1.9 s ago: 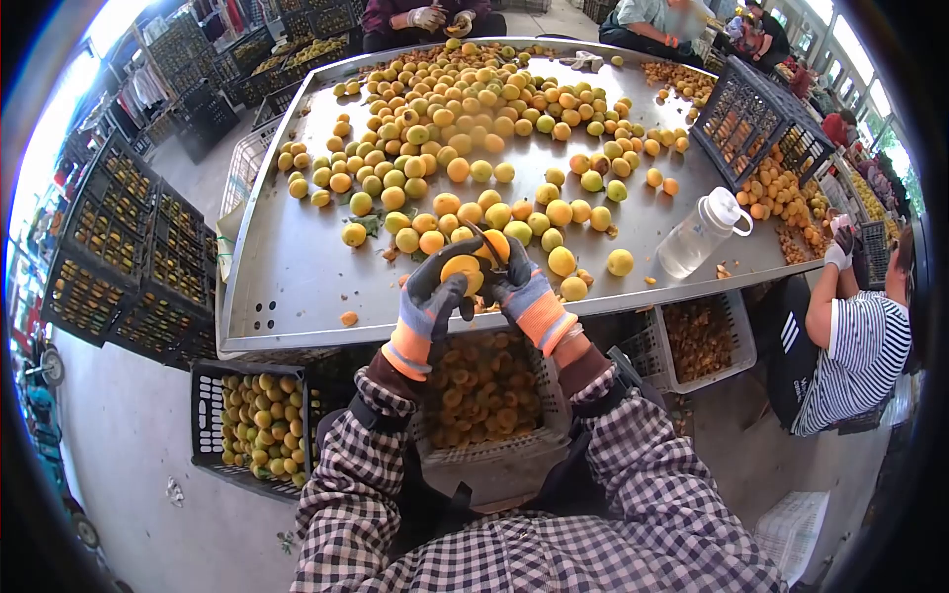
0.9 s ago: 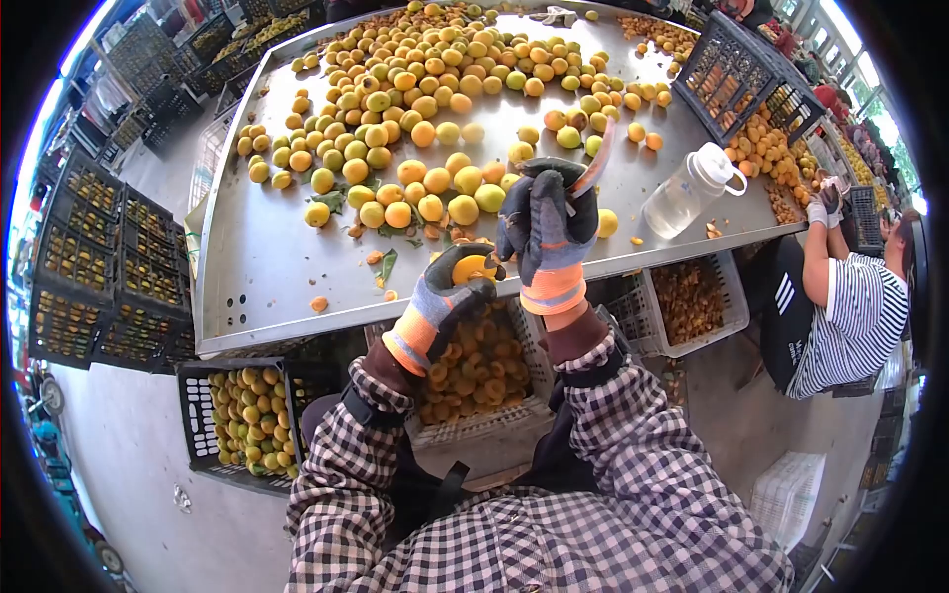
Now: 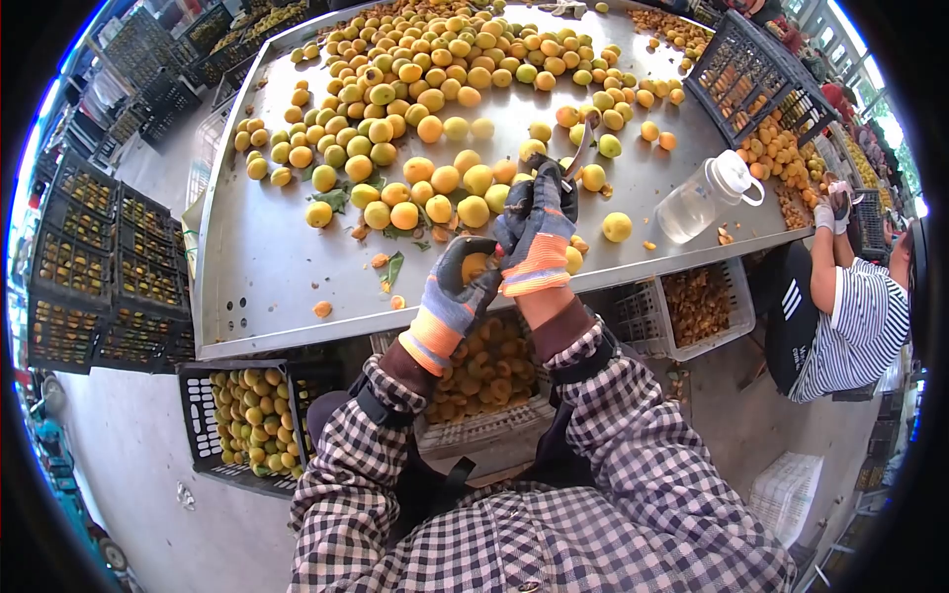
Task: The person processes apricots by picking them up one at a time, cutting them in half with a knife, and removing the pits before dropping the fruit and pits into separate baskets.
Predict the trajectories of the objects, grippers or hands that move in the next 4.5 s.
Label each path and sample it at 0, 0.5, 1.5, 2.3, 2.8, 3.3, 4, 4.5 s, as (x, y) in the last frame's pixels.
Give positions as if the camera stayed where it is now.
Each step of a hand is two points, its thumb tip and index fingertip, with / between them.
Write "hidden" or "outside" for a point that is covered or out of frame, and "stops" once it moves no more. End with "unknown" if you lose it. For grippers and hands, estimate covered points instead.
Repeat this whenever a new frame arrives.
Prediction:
small curved knife: (575, 159) (578, 157) (552, 189) (475, 179) (463, 187) (445, 221) (431, 250) (436, 260)
yellow-orange apricot: (403, 215) (403, 215) (403, 215) (403, 215) (411, 226) (414, 236) (396, 253) (402, 257)
left hand: (500, 275)/(494, 243) (503, 275)/(496, 240) (486, 240)/(481, 228) (433, 251)/(428, 230) (411, 238)/(397, 203) (433, 259)/(416, 211) (413, 276)/(401, 219) (430, 284)/(412, 228)
right hand: (549, 165)/(534, 165) (547, 163)/(537, 168) (538, 167)/(527, 187) (456, 200)/(464, 183) (451, 216)/(454, 200) (452, 258)/(450, 239) (456, 287)/(447, 267) (454, 300)/(450, 277)

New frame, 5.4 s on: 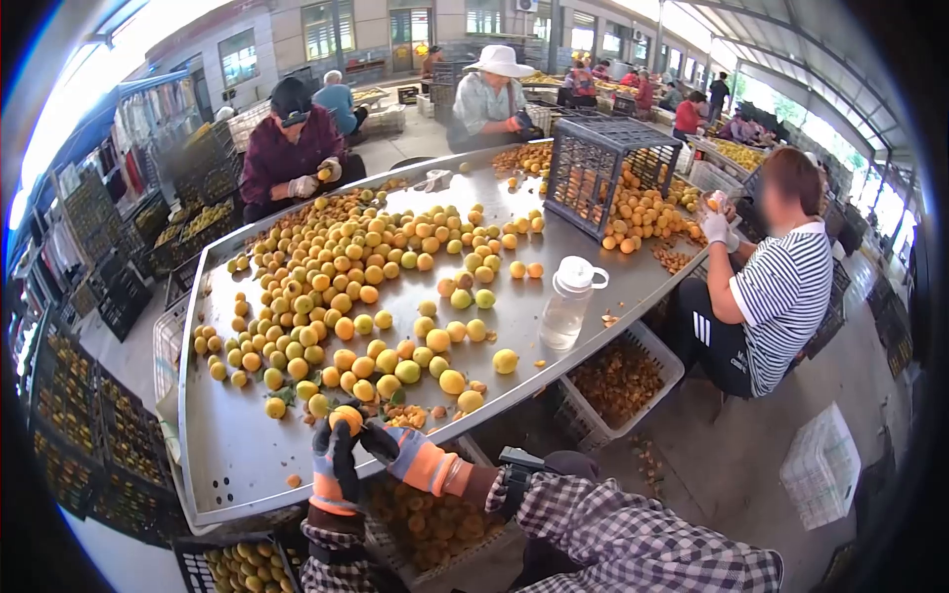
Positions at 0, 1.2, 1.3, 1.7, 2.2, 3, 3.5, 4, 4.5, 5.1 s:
small curved knife: hidden hidden (356, 413) (362, 414) (368, 396) (366, 415) (432, 344) (439, 348) (433, 340) (399, 326)
yellow-orange apricot: (346, 421) (350, 417) (350, 417) (355, 419) (347, 425) (363, 427) (370, 430) (387, 431) hidden hidden
left hand: (343, 423)/(351, 407) (332, 419)/(363, 424) (335, 418)/(361, 418) (366, 421)/(356, 401) (346, 425)/(353, 402) (376, 436)/(369, 409) (378, 433)/(378, 412) (401, 439)/(402, 421) (392, 424)/(391, 406) (373, 435)/(380, 431)
right hand: (374, 448)/(363, 436) (370, 460)/(371, 435) (373, 456)/(371, 427) (374, 439)/(367, 400) (370, 430)/(362, 406) (371, 440)/(363, 431) (401, 364)/(396, 360) (403, 361)/(395, 357) (412, 343)/(404, 353) (383, 348)/(387, 349)

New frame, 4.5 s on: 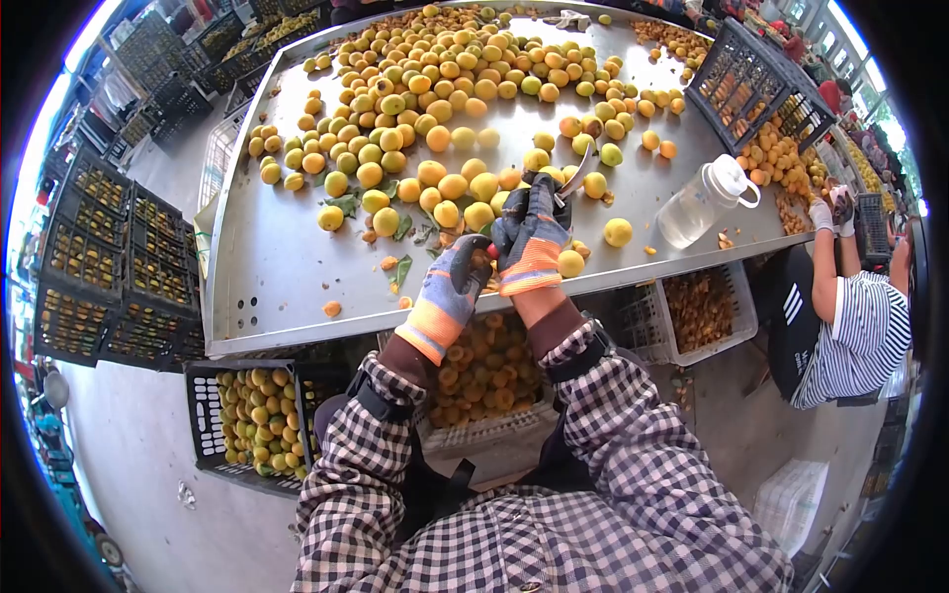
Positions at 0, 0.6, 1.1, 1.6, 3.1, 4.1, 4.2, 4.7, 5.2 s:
small curved knife: (572, 178) (524, 148) (500, 163) (473, 179) (443, 261) hidden hidden hidden (440, 246)
yellow-green apricot: (477, 216) (477, 216) (474, 222) (443, 219) (422, 263) (435, 255) (430, 259) (440, 255) (438, 256)
left hand: (480, 266)/(488, 243) (456, 276)/(464, 272) (444, 265)/(451, 252) (428, 242)/(412, 206) (443, 290)/(438, 231) (440, 265)/(444, 234) (451, 283)/(437, 230) (454, 270)/(447, 226) (456, 273)/(447, 228)
right hand: (543, 172)/(529, 183) (497, 169)/(499, 171) (477, 228)/(487, 201) (453, 240)/(454, 197) (459, 306)/(448, 280) (448, 297)/(444, 286) (458, 304)/(454, 285) (453, 297)/(451, 274) (453, 293)/(459, 278)

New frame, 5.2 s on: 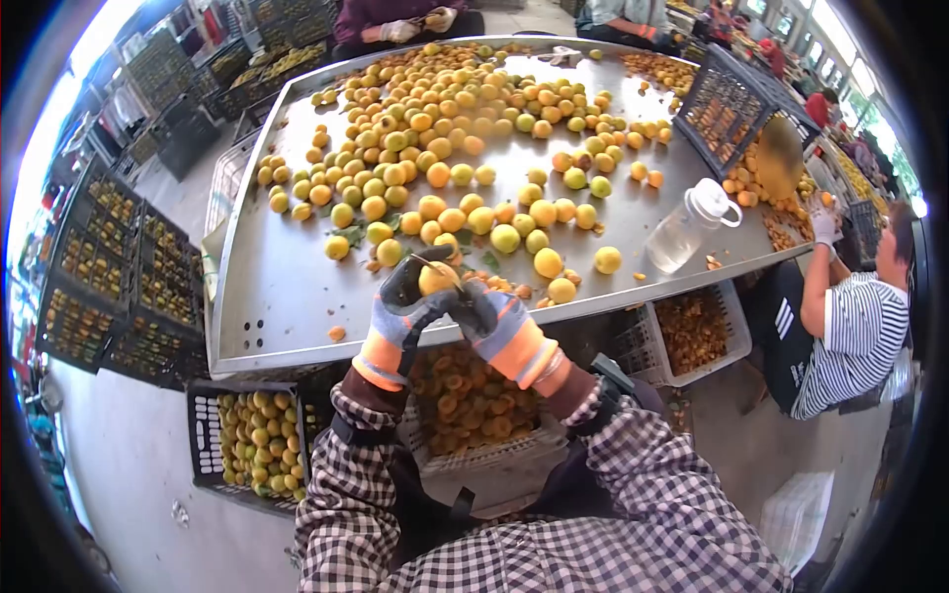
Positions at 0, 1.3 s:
left hand: (454, 294)/(446, 255) (434, 266)/(465, 272)

